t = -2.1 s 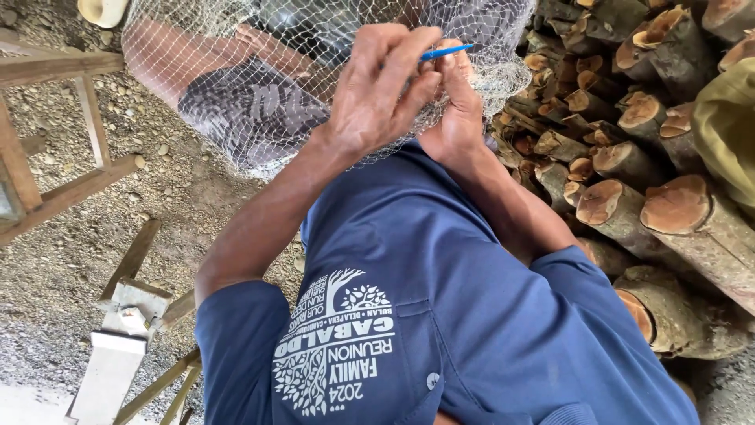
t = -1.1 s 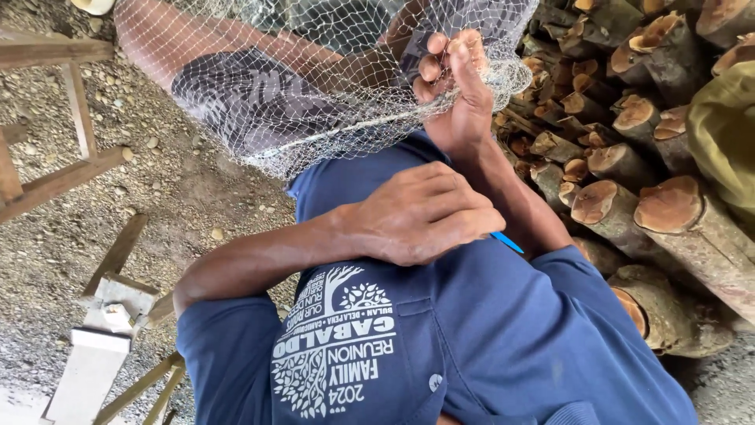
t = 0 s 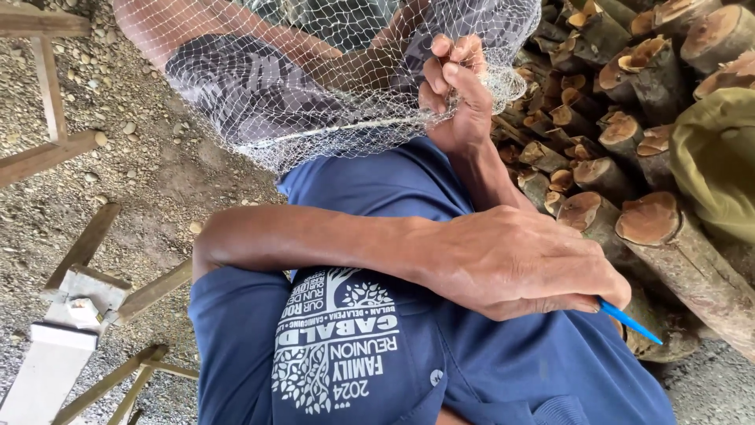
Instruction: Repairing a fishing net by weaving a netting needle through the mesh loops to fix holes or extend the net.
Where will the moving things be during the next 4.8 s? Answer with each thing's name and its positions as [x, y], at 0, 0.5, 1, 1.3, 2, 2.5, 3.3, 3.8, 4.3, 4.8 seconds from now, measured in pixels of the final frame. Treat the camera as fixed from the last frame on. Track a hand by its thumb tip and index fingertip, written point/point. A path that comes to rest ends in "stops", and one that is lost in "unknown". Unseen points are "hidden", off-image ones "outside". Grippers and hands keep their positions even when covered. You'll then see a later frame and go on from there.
blue netting needle: [596, 302] [625, 282] [431, 118] [357, 56] [360, 58] [415, 81] [334, 57] [373, 139] [400, 164] [397, 107]
white mesh fishing net: [342, 73] [341, 76] [354, 78] [376, 88] [385, 84] [328, 60] [372, 83] [360, 67] [363, 71] [379, 47]
left hand: [592, 306]/[624, 298] [624, 242]/[577, 263] [379, 20]/[398, 16] [370, 51]/[391, 53] [379, 51]/[391, 54] [438, 88]/[452, 73] [383, 55]/[379, 28] [403, 144]/[418, 140] [414, 168]/[435, 155] [449, 112]/[462, 107]
right hand: [443, 67]/[457, 63] [443, 73]/[455, 68] [442, 65]/[451, 64] [443, 69]/[452, 66] [443, 70]/[452, 68] [441, 66]/[447, 62] [424, 83]/[429, 72] [448, 78]/[446, 71] [458, 69]/[451, 71] [436, 97]/[439, 81]

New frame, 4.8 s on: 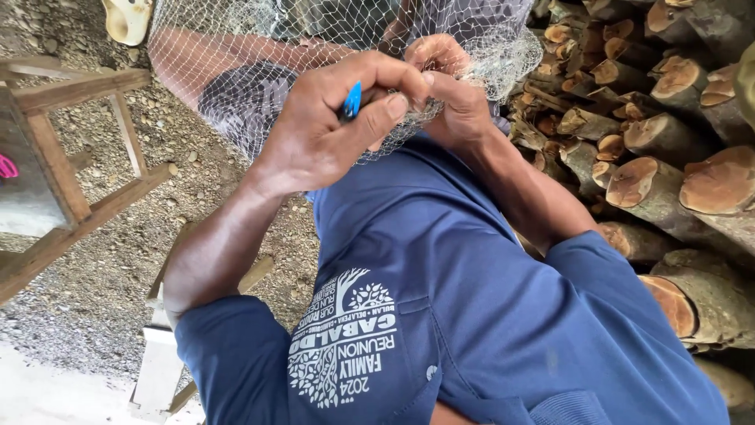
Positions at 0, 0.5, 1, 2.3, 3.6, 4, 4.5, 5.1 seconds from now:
blue netting needle: [350, 106] [384, 172] [394, 174] [334, 134] [350, 109] [359, 85] [353, 85] [360, 92]
white mesh fishing net: [336, 47] [352, 71] [351, 77] [334, 76] [301, 88] [304, 101] stops
left hand: [403, 101]/[422, 92] [423, 162]/[439, 150] [431, 170]/[451, 148] [377, 120]/[394, 99] [381, 98]/[387, 76] [402, 76]/[403, 70] [389, 72]/[393, 80] [388, 79]/[386, 88]
right hand: [417, 82]/[419, 65] [419, 68]/[425, 59] [410, 73]/[421, 73] [405, 91]/[413, 97] [403, 86]/[414, 86] [407, 84]/[419, 78] [409, 82]/[414, 80] [408, 78]/[411, 78]

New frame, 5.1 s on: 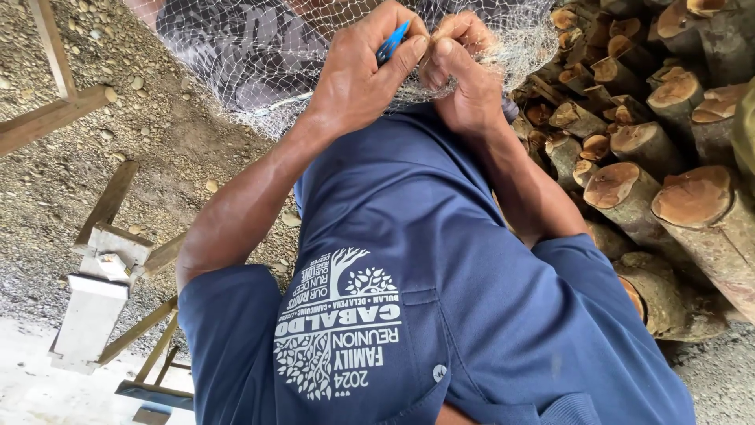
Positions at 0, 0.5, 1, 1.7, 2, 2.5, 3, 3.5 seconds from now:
blue netting needle: [387, 50] [393, 49] [394, 48] [386, 37] [396, 40] [401, 43] [377, 37] [369, 42]
white mesh fishing net: [313, 53] [315, 54] [310, 53] [311, 53] [314, 53] [310, 51] [308, 49] [301, 34]
left hand: [424, 40]/[417, 50] [422, 44]/[423, 41] [402, 50]/[410, 34] [413, 41]/[415, 36] [410, 42]/[411, 36] [399, 54]/[402, 32] [403, 43]/[408, 38] [415, 36]/[425, 30]
right hand: [440, 43]/[440, 43] [442, 37]/[443, 41] [437, 31]/[428, 34] [432, 31]/[430, 41] [432, 31]/[434, 36] [427, 33]/[428, 37] [450, 30]/[441, 35] [454, 36]/[453, 12]

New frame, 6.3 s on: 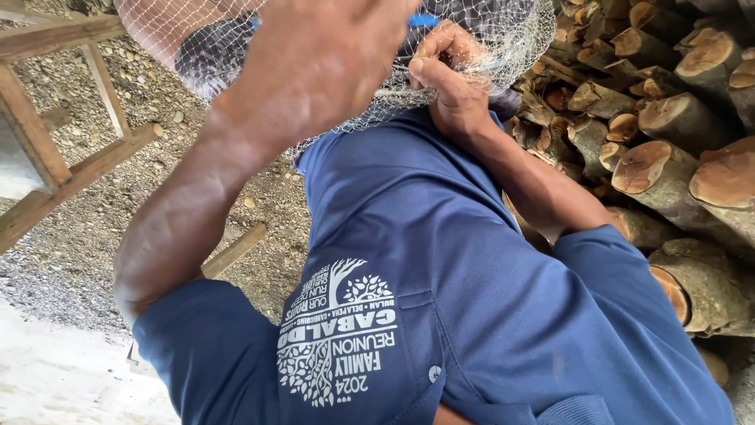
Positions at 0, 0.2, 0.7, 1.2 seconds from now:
blue netting needle: [348, 21] [348, 63] [350, 57] [358, 51]
white mesh fishing net: [395, 65] [372, 22] [389, 69] [394, 71]
left hand: [395, 19]/[411, 1] [370, 65]/[387, 58] [380, 53]/[383, 53] [393, 49]/[401, 35]

